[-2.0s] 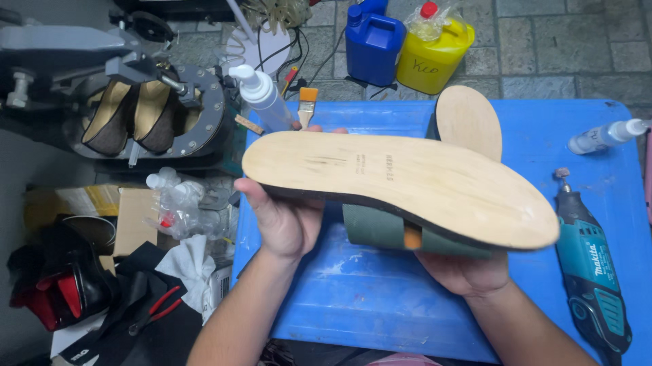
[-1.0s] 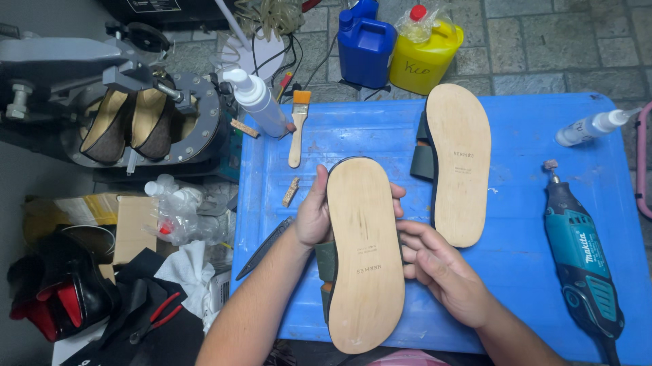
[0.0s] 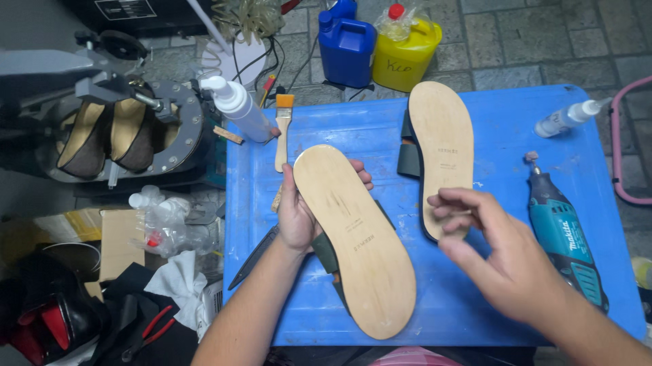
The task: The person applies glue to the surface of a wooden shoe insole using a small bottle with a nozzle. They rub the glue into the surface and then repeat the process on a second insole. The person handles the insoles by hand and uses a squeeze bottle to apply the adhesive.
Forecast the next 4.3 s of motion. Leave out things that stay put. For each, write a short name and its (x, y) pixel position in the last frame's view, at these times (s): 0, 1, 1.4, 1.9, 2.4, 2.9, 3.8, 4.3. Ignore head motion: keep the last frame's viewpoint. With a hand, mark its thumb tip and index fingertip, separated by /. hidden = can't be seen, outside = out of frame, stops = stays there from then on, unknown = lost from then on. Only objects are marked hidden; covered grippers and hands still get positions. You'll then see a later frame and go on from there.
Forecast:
green slide sandal with tan sole: (356, 239) (382, 263) (386, 261) (387, 264) (386, 264) (385, 261) (380, 248) (357, 227)
small clear glue bottle with nozzle: (565, 119) (525, 118) (382, 163) (371, 184) (386, 189) (382, 170) (356, 214) (431, 265)
left hand: (280, 165)/(351, 159) (329, 175)/(400, 193) (334, 177)/(387, 179) (338, 179)/(388, 182) (340, 179)/(389, 183) (337, 177)/(385, 179) (317, 165)/(377, 164) (278, 162)/(342, 147)
right hand: (442, 248)/(446, 196) (513, 138)/(530, 109) (380, 185)/(390, 146) (377, 209)/(378, 171) (385, 204)/(385, 170) (385, 203)/(384, 165) (375, 227)/(363, 192) (431, 277)/(433, 231)

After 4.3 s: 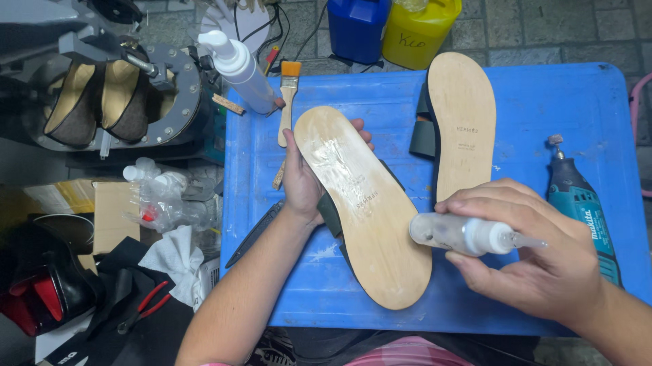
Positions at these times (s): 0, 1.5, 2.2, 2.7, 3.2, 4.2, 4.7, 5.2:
green slide sandal with tan sole: (362, 203) (372, 215) (412, 194) (454, 158) (459, 116) (470, 152) (437, 167) (279, 214)
small clear glue bottle with nozzle: (464, 234) (574, 90) stops
left hand: (281, 129)/(351, 117) (286, 131)/(367, 127) (277, 156)/(348, 131) (315, 188)/(354, 122) (377, 214)/(350, 121) (361, 201)/(370, 178) (264, 173)/(274, 161) (276, 318)/(207, 236)
right hand: (444, 255)/(453, 205) (583, 125)/outside (409, 290)/(403, 224) (497, 197)/(462, 161) (521, 133)/(478, 110) (521, 160)/(490, 120) (481, 189)/(449, 145) (338, 222)/(316, 192)

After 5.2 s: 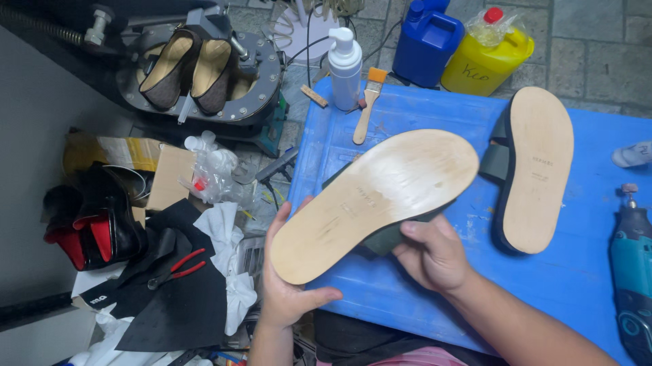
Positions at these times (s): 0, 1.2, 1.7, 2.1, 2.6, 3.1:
green slide sandal with tan sole: (375, 201) (154, 46) (163, 32) (182, 34) (178, 44) (178, 44)
left hand: (340, 296)/(287, 206) (163, 78)/(121, 71) (169, 61)/(126, 47) (179, 73)/(125, 60) (177, 83)/(124, 80) (431, 185)/(434, 165)
right hand: (410, 224)/(391, 192) (409, 282)/(398, 227) (402, 268)/(396, 229) (407, 271)/(398, 231) (499, 284)/(518, 227) (635, 242)/(634, 212)

